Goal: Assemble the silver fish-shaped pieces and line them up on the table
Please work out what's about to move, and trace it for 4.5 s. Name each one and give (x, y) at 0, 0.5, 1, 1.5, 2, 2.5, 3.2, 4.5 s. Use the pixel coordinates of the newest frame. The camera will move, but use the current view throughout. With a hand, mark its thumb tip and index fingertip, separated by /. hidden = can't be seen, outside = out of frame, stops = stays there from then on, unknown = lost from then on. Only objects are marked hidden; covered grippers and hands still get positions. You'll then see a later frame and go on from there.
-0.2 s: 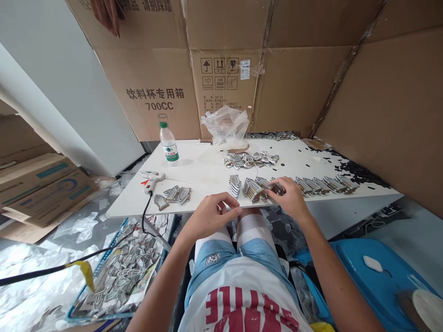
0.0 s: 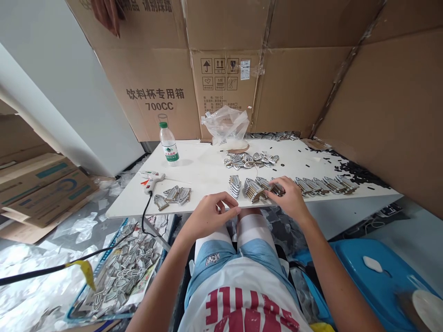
silver fish-shaped piece: (274, 188) (288, 185) hidden hidden hidden hidden hidden hidden
silver fish-shaped piece: hidden hidden hidden (251, 162) (250, 162) (259, 153) (263, 181) (243, 199)
left hand: (240, 208)/(238, 211) (222, 205)/(221, 199) (224, 210)/(223, 201) (216, 209)/(221, 211) (213, 203)/(219, 205) (208, 196)/(213, 197) (233, 190)/(226, 185) (243, 204)/(248, 209)
right hand: (267, 189)/(269, 186) (282, 182)/(280, 183) (271, 163)/(268, 164) (251, 168)/(248, 162) (246, 163)/(249, 162) (254, 149)/(259, 151) (269, 199)/(275, 194) (248, 213)/(252, 198)

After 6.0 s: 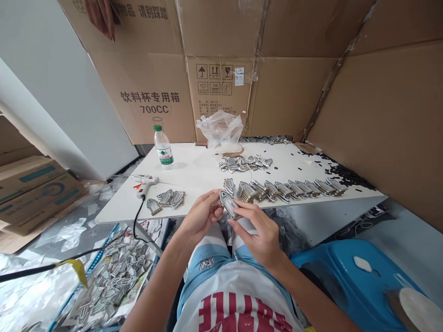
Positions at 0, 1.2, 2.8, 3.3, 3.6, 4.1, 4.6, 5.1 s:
silver fish-shaped piece: (228, 204) (286, 191) (267, 177) (261, 175) hidden hidden hidden (257, 179)
silver fish-shaped piece: hidden hidden hidden hidden hidden (258, 170) (265, 169) (253, 200)
left hand: (227, 191)/(222, 201) (216, 183)/(218, 187) (212, 182)/(215, 187) (207, 181)/(211, 185) (205, 182)/(210, 186) (204, 182)/(210, 186) (206, 182)/(211, 186) (233, 206)/(234, 211)
right hand: (234, 220)/(233, 211) (278, 188)/(280, 189) (267, 174)/(270, 176) (259, 172)/(266, 174) unknown

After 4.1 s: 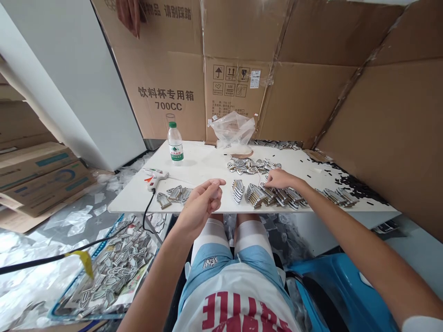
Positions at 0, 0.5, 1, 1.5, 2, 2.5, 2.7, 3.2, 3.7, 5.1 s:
silver fish-shaped piece: (269, 173) (277, 173) (269, 202) (261, 213) (251, 210) (254, 203) (253, 203) (250, 208) (247, 204) (274, 176)
left hand: (223, 180)/(227, 184) (225, 180)/(227, 184) (248, 206)/(248, 211) (261, 209)/(259, 204) (258, 202)/(250, 205) (261, 200)/(253, 206) (262, 201)/(253, 207) (261, 206)/(251, 216) (253, 200)/(246, 211) (234, 192)/(234, 201)
right hand: (264, 186)/(273, 188) (276, 176)/(279, 182) (271, 200)/(268, 209) (258, 214)/(259, 221) (261, 208)/(250, 224) (262, 209)/(249, 215) (260, 210)/(247, 216) (258, 213)/(249, 229) (250, 224)/(247, 216) (270, 179)/(273, 182)

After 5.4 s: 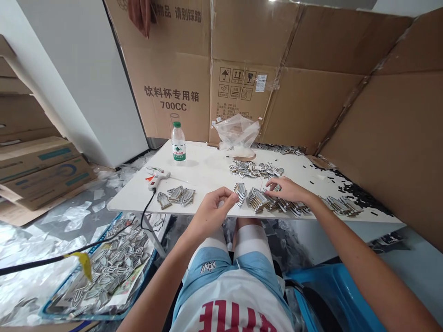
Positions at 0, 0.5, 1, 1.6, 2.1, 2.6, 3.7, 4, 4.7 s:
silver fish-shaped piece: (272, 186) (269, 185) (267, 189) hidden hidden hidden (282, 183) stops
silver fish-shaped piece: hidden hidden hidden hidden (255, 170) (255, 168) (259, 207) (258, 208) (251, 220)
left hand: (240, 193)/(238, 203) (240, 192)/(238, 203) (240, 192)/(238, 203) (240, 188)/(233, 208) (227, 198)/(227, 194) (240, 197)/(240, 194) (260, 214)/(248, 216) (262, 213)/(244, 212) (256, 236)/(243, 230)
right hand: (265, 193)/(266, 188) (264, 192)/(265, 188) (263, 195)/(264, 191) (268, 173)/(265, 175) (255, 177)/(251, 172) (259, 170)/(255, 170) (261, 211)/(264, 206) (261, 213)/(265, 208) (258, 231)/(250, 230)

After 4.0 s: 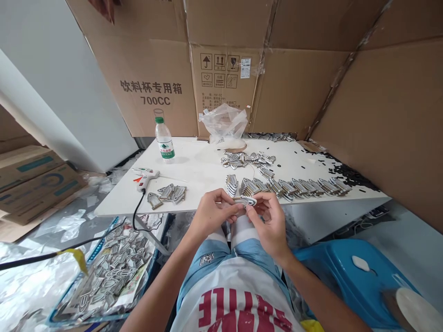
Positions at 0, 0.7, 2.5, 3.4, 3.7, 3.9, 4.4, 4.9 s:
silver fish-shaped piece: (244, 200) (238, 213) hidden hidden (283, 174) stops
silver fish-shaped piece: hidden hidden hidden (267, 176) (246, 202) (247, 198) (246, 199) (244, 200)
left hand: (249, 205)/(232, 205) (244, 228)/(232, 224) (210, 186)/(207, 177) (232, 195)/(227, 189) (242, 202)/(239, 196) (244, 200)/(240, 197) (241, 198)/(234, 198) (238, 200)/(230, 199)
right hand: (249, 205)/(253, 200) (247, 223)/(238, 224) unknown

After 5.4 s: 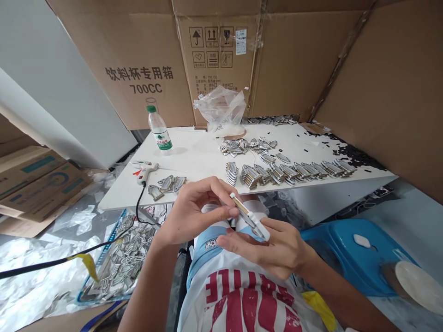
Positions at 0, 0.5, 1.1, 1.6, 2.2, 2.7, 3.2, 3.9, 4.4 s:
silver fish-shaped piece: (249, 217) (243, 203) (243, 200) (234, 199) (242, 196) (284, 151) (280, 156) hidden hidden
silver fish-shaped piece: hidden hidden hidden hidden hidden hidden hidden (259, 145) (266, 134)
left hand: (242, 211)/(232, 212) (236, 203)/(226, 204) (238, 197)/(231, 196) (232, 201)/(228, 193) (226, 191)/(222, 185) (220, 190)/(215, 186) (219, 190)/(215, 186) (220, 192)/(218, 194) (224, 193)/(223, 196)
right hand: (243, 242)/(217, 253) (253, 237)/(235, 236) (245, 210)/(237, 204) (242, 212)/(234, 210) (249, 205)/(242, 202) (278, 150)/(284, 151) (279, 160)/(284, 159) (257, 150)/(258, 147) (265, 134)/(262, 134)

